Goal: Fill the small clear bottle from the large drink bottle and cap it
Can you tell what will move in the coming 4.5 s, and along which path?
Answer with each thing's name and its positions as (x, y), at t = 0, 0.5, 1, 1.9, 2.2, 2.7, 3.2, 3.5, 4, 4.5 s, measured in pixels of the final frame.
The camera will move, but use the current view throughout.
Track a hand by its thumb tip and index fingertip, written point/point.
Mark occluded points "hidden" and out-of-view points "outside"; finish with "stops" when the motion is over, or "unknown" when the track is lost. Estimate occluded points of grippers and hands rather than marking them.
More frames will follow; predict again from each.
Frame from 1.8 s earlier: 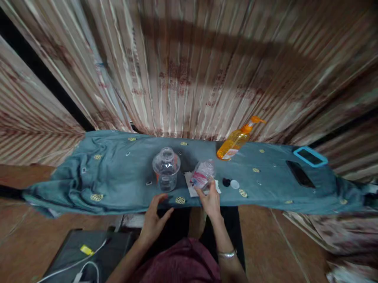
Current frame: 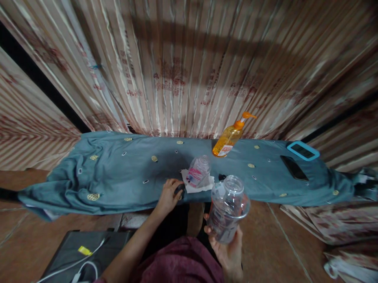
large drink bottle with orange and silver label: (227, 211) (227, 210) (221, 205) (222, 200) (223, 199) (227, 201) (234, 206) (240, 210) (245, 214) (247, 214)
small clear bottle with pink label: (198, 171) (196, 172) (190, 173) (191, 170) stops
left hand: (181, 191)/(185, 185) (181, 184)/(186, 185) (172, 186)/(177, 185) (195, 180)/(187, 162) (196, 180)/(188, 162) (198, 180)/(188, 158) stops
right hand: (233, 221)/(216, 214) (233, 220)/(215, 216) (229, 216)/(215, 214) (237, 216)/(226, 210) (238, 215)/(229, 209) (246, 215)/(235, 209) (259, 231)/(248, 222) (260, 237)/(255, 222) (266, 243)/(267, 224) unknown

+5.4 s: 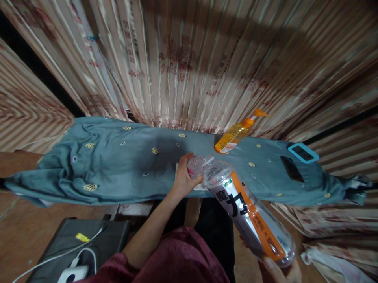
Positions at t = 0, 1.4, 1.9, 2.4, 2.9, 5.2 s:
right hand: (259, 247)/(270, 226) (269, 247)/(272, 228) unknown

